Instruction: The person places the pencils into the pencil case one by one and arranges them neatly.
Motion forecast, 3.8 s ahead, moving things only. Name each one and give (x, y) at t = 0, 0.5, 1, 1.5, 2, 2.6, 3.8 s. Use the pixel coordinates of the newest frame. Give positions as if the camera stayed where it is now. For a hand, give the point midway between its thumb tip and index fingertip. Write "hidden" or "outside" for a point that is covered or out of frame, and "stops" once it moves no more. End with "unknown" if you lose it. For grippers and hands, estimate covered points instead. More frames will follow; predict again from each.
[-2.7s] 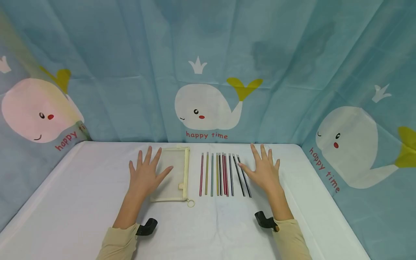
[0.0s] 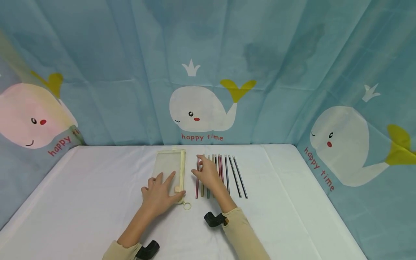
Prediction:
right hand: (190, 164) (187, 167) (186, 171) (186, 173) (187, 173) (187, 172) (188, 168)

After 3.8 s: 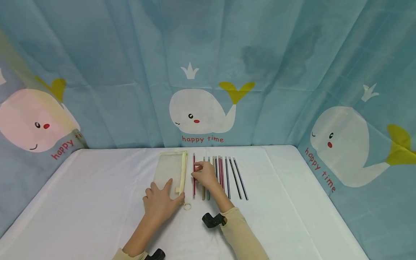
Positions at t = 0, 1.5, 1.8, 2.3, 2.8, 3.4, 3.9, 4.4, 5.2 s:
red pencil: (194, 176) (187, 174) (185, 176) (182, 176) (172, 173) (159, 174) stops
right hand: (188, 170) (180, 169) (178, 169) (176, 169) (177, 168) (190, 167) (196, 167) (194, 171) (190, 175)

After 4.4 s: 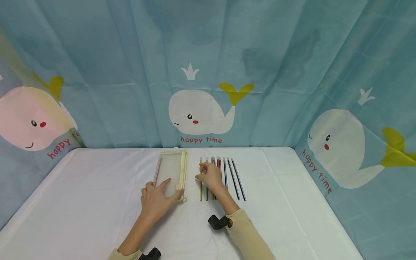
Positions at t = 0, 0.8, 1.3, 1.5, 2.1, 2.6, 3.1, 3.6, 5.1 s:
yellow pencil: (201, 179) (196, 179) (195, 179) (195, 179) (196, 179) (194, 178) (192, 178) (189, 179) (179, 176)
right hand: (193, 172) (188, 175) (189, 176) (190, 175) (190, 174) (188, 172) (186, 173) (183, 173) (176, 170)

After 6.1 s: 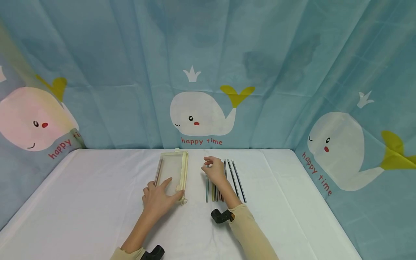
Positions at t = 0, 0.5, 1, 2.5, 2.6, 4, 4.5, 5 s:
teal pencil: (207, 181) (207, 181) (206, 181) (200, 181) (200, 181) (202, 177) (201, 177) (198, 178)
right hand: (199, 164) (199, 165) (198, 167) (194, 173) (194, 173) (197, 169) (196, 167) (193, 168)

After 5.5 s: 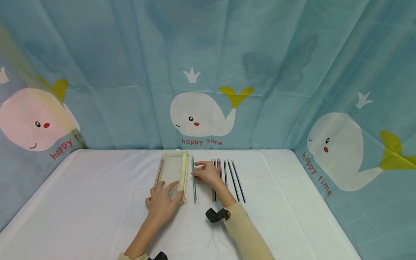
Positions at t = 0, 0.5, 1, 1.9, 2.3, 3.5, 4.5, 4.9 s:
teal pencil: (194, 179) (189, 179) (186, 179) (179, 179) hidden hidden hidden hidden
right hand: (187, 169) (183, 169) (180, 168) (177, 167) (181, 168) (201, 166) (204, 168) (202, 169)

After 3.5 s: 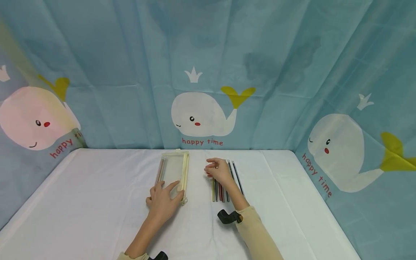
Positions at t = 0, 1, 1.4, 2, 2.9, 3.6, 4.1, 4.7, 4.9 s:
yellow pencil: (213, 181) (213, 181) (211, 181) (209, 181) (207, 181) (206, 180) (205, 179) (203, 178) (201, 178)

